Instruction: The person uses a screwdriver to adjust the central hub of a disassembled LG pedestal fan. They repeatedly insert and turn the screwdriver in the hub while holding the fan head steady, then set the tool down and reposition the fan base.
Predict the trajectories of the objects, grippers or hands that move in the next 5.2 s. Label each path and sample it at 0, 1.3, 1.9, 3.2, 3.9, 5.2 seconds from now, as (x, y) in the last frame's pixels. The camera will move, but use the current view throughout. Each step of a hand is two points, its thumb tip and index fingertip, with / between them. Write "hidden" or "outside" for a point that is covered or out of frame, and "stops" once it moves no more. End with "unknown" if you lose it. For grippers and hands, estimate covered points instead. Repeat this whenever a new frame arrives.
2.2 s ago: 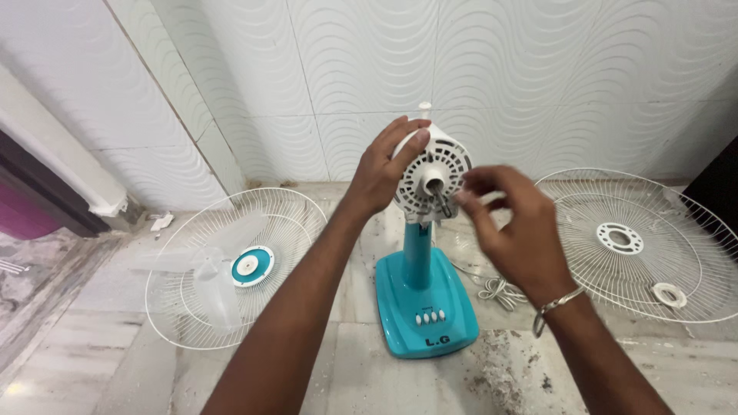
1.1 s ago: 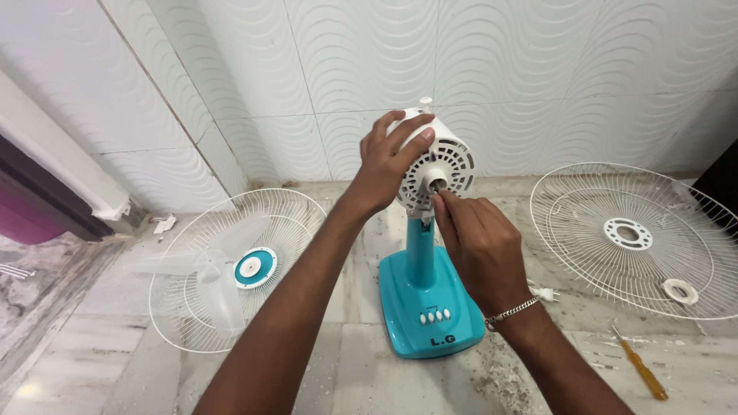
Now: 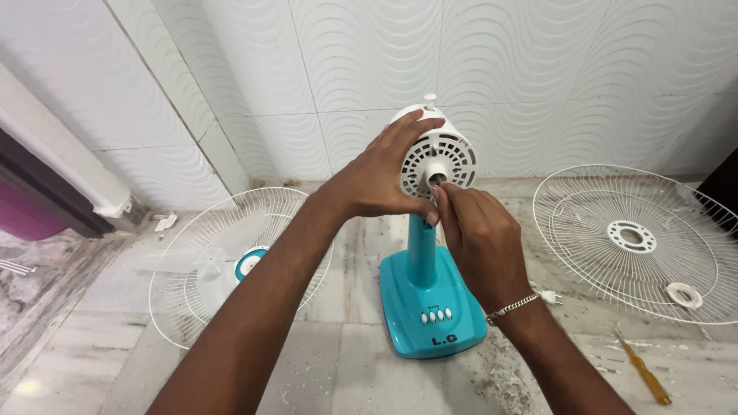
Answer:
left hand: (435, 225)/(438, 123) (437, 191)/(438, 120) (432, 189)/(446, 124) (426, 188)/(436, 122) (431, 181)/(440, 120) (425, 195)/(442, 121)
right hand: (438, 196)/(444, 190) (433, 197)/(439, 185) (431, 200)/(437, 187) (431, 198)/(436, 185) (432, 193)/(438, 182) (419, 364)/(410, 299)

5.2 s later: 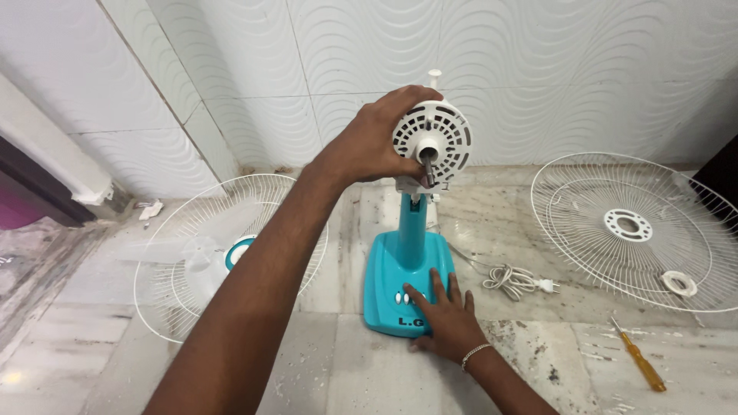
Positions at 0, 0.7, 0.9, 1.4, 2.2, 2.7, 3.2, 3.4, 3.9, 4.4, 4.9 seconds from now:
teal LG fan body with white motor head: (413, 225) (416, 227) (418, 226) (423, 228) (442, 230) (450, 229) (456, 227) (454, 224) (453, 222) (442, 221) (425, 218)
small metal screw: hidden hidden hidden hidden hidden hidden hidden outside (730, 308) (699, 245) (574, 139)
left hand: (422, 180)/(439, 102) (438, 174)/(440, 94) (445, 177)/(436, 98) (443, 175)/(440, 98) (446, 171)/(446, 95) (445, 174)/(447, 99) (444, 174)/(444, 103) (440, 174)/(443, 101) (443, 170)/(443, 99) (444, 173)/(443, 99) (436, 173)/(431, 100)
right hand: (417, 353)/(407, 288) (452, 353)/(424, 294) (452, 353)/(428, 295) (456, 357)/(439, 292) (624, 285)/(627, 276) (719, 316)/(723, 316) outside outside (737, 360)/outside (701, 252)/(706, 249) (579, 143)/(580, 136)

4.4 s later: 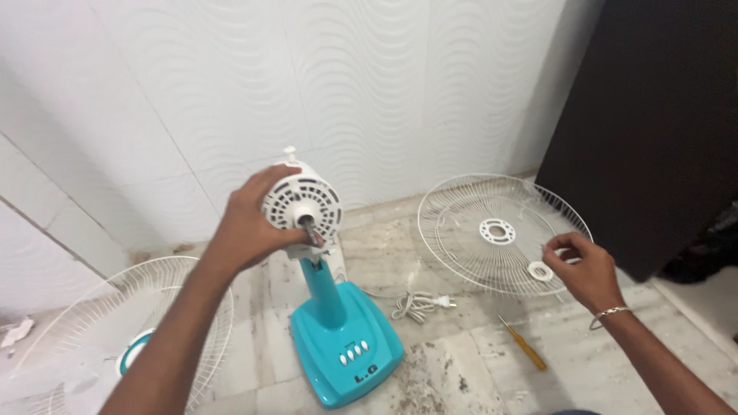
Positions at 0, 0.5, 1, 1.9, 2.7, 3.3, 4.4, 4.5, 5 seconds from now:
teal LG fan body with white motor head: (318, 282) (301, 283) (294, 285) (297, 286) (289, 289) stops
small metal screw: (544, 248) (416, 188) (310, 212) (290, 232) (281, 226) (280, 227) hidden hidden hidden
left hand: (312, 238)/(297, 174) (305, 239)/(287, 176) (304, 245)/(287, 177) (294, 265)/(297, 171) (295, 268)/(301, 169) (293, 267)/(301, 171) (294, 261)/(307, 167) stops
right hand: (546, 254)/(550, 250) (420, 191)/(422, 184) (312, 217)/(317, 199) (296, 244)/(293, 231) (287, 238)/(285, 229) (286, 238)/(282, 228) (285, 235)/(287, 229) (287, 237)/(290, 231) (282, 232)/(292, 232)

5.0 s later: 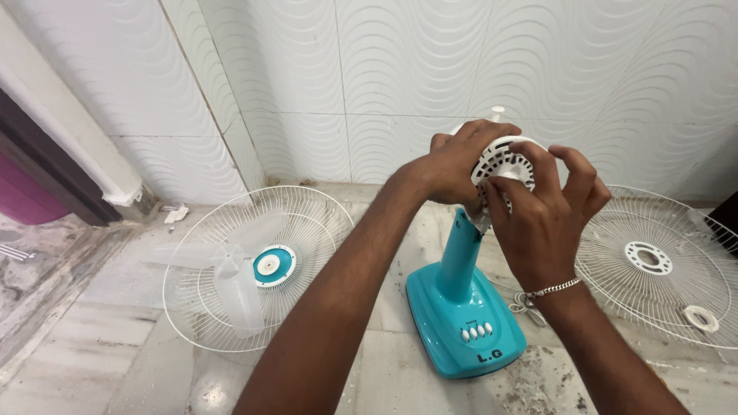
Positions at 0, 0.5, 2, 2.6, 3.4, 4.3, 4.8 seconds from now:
teal LG fan body with white motor head: (462, 247) (462, 246) (464, 249) (469, 250) (488, 256) (475, 254) (475, 255)
yellow-handled screwdriver: (666, 388) (666, 388) (666, 388) (666, 388) (666, 388) (651, 285) (633, 264)
left hand: (475, 220)/(517, 133) (472, 225)/(517, 134) (474, 228)/(519, 137) (473, 235)/(517, 141) (475, 237)/(513, 143) (477, 235)/(509, 141) (490, 233)/(506, 141)
right hand: (487, 190)/(498, 192) (493, 190)/(500, 188) (489, 198)/(498, 191) (542, 243)/(550, 227) (668, 356)/(674, 350) (649, 303)/(654, 287) (632, 280)/(638, 262)

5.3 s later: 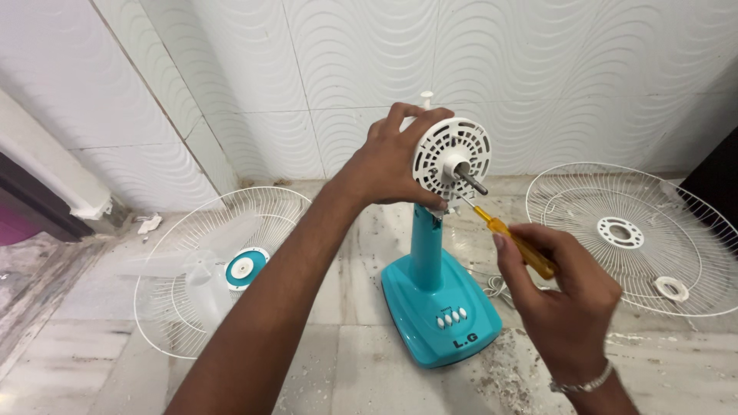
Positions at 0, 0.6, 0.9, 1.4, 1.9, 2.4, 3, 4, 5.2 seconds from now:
yellow-handled screwdriver: (507, 234) (468, 211) (466, 209) (462, 197) (450, 183) (462, 189) (465, 198) (455, 195) (573, 324)
right hand: (501, 240)/(515, 225) (461, 221)/(473, 200) (459, 219)/(470, 198) (463, 217)/(471, 194) (454, 190)/(472, 198) (464, 200)/(481, 189) (451, 196)/(478, 203) (440, 193)/(474, 203) (573, 333)/(590, 333)

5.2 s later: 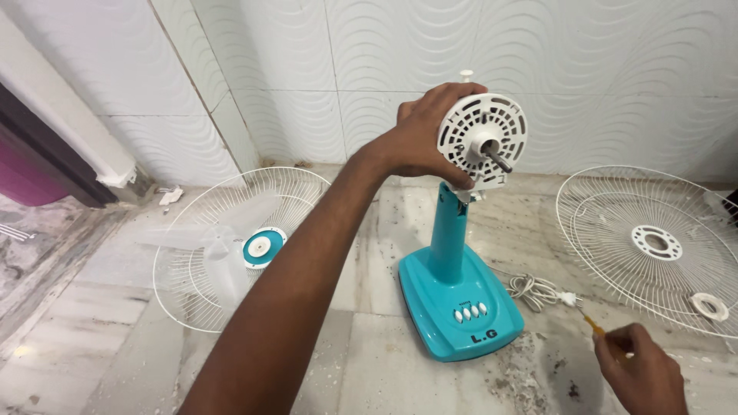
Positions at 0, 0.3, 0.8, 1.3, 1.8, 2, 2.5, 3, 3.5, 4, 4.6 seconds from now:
left hand: (460, 192)/(483, 92) (462, 194)/(484, 95) (462, 195)/(483, 95) (467, 196)/(484, 93) (465, 197)/(486, 94) (470, 198)/(488, 92) (465, 203)/(491, 93) (459, 190)/(472, 91) (461, 182)/(477, 88) (456, 177)/(472, 88) (459, 183)/(473, 89)
right hand: (595, 339)/(613, 341) (596, 352)/(607, 352) (586, 299)/(597, 290) (488, 177)/(491, 161) (470, 166)/(477, 157) (469, 164)/(479, 154) (467, 171)/(477, 156) (473, 165)/(483, 157) stops

